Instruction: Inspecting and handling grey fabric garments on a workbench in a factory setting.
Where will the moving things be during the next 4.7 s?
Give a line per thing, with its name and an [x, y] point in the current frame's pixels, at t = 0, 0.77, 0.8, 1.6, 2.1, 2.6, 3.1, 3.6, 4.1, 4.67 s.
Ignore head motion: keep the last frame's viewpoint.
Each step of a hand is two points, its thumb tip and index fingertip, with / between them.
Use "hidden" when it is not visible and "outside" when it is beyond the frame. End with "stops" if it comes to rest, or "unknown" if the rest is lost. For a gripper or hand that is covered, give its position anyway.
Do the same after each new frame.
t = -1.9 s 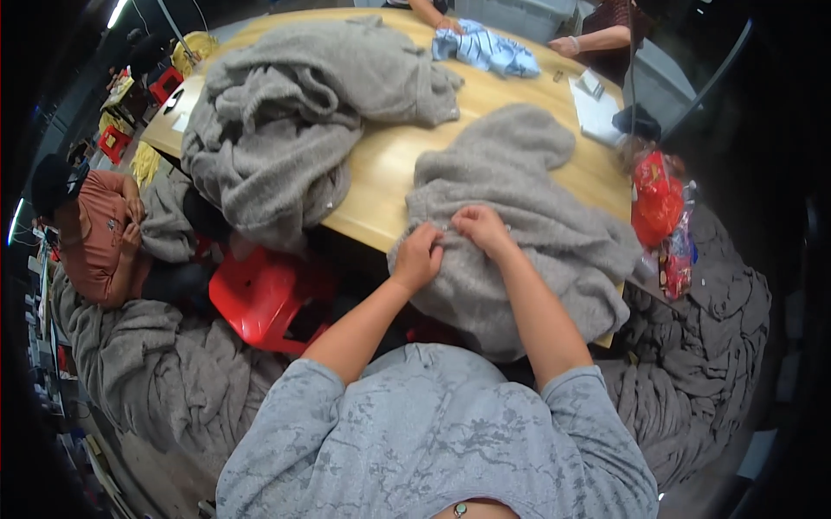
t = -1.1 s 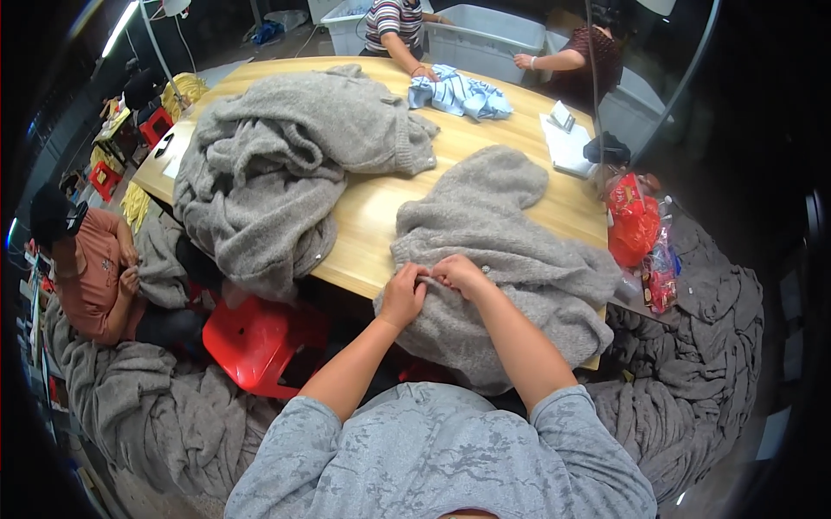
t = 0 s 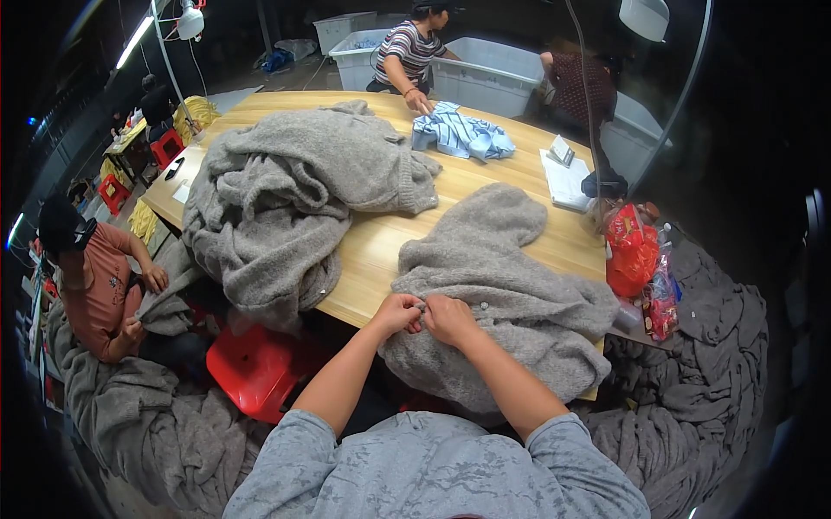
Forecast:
left hand: [420, 310]/[425, 309] [421, 312]/[422, 313] [421, 312]/[422, 313] [423, 310]/[420, 313] [420, 309]/[424, 301] [450, 315]/[448, 310] [452, 324]/[445, 330] [443, 330]/[446, 323] [443, 325]/[448, 317] [444, 323]/[446, 314]
right hand: [429, 310]/[434, 309] [433, 310]/[436, 309] [433, 311]/[436, 310] [431, 307]/[431, 309] [475, 321]/[477, 317] [456, 318]/[461, 314] [455, 327]/[457, 321] [461, 307]/[461, 304] [451, 312]/[455, 311] [450, 311]/[451, 316]

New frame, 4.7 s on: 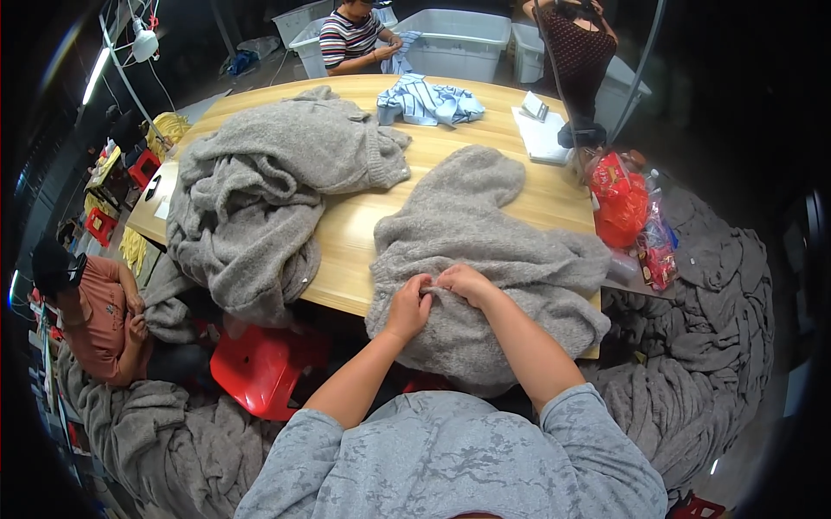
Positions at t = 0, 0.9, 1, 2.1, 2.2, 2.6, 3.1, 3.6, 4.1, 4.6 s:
left hand: [429, 295]/[430, 285] [429, 294]/[431, 290] [429, 293]/[431, 291] [430, 288]/[429, 290] [430, 288]/[429, 289] [429, 288]/[428, 290] [427, 285]/[428, 285] [427, 280]/[430, 273] [461, 289]/[458, 285] [464, 296]/[462, 297]
right hand: [435, 281]/[437, 287] [437, 288]/[442, 287] [437, 289]/[442, 287] [443, 290]/[444, 289] [444, 289]/[445, 287] [443, 282]/[440, 280] [438, 277]/[437, 275] [481, 293]/[482, 285] [465, 293]/[473, 288] [467, 299]/[469, 294]

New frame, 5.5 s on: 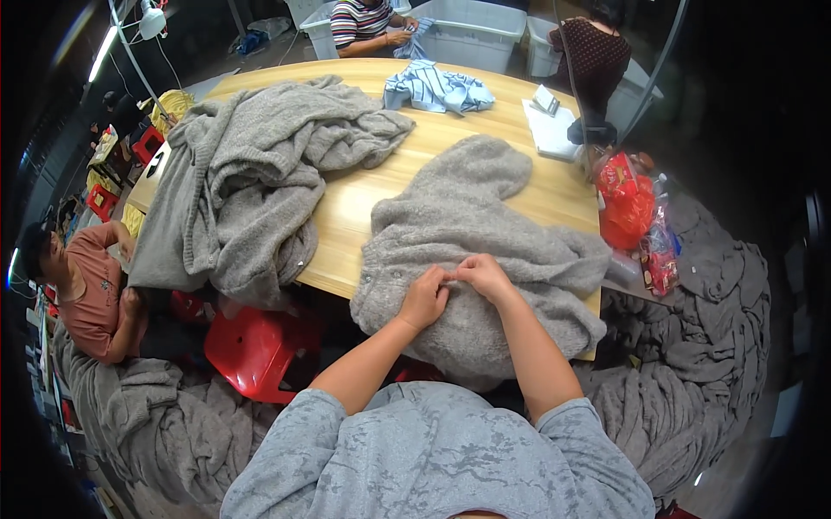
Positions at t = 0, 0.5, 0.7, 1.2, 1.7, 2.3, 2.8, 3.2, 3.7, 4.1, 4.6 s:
grey knit cardigan: [478, 259] [472, 256] [473, 255] [471, 255] [468, 264] [462, 268] [469, 266] [475, 265] [477, 263] [431, 285] [569, 268]
left hand: [445, 288]/[449, 278] [450, 286]/[453, 276] [452, 287]/[454, 279] [451, 285]/[453, 285] [446, 282]/[453, 286] [446, 283]/[449, 286] [442, 270]/[442, 274] [478, 287]/[480, 276] [390, 263]/[383, 248] [240, 320]/[260, 299] [329, 267]/[332, 241]
right hand: [456, 272]/[457, 274] [457, 283]/[461, 279] [460, 283]/[463, 278] [455, 283]/[461, 279] [460, 277]/[461, 275] [458, 275]/[461, 276] [480, 289]/[486, 278] [504, 285]/[510, 281] [518, 287]/[525, 275] [420, 342]/[423, 286] [689, 230]/[685, 235]

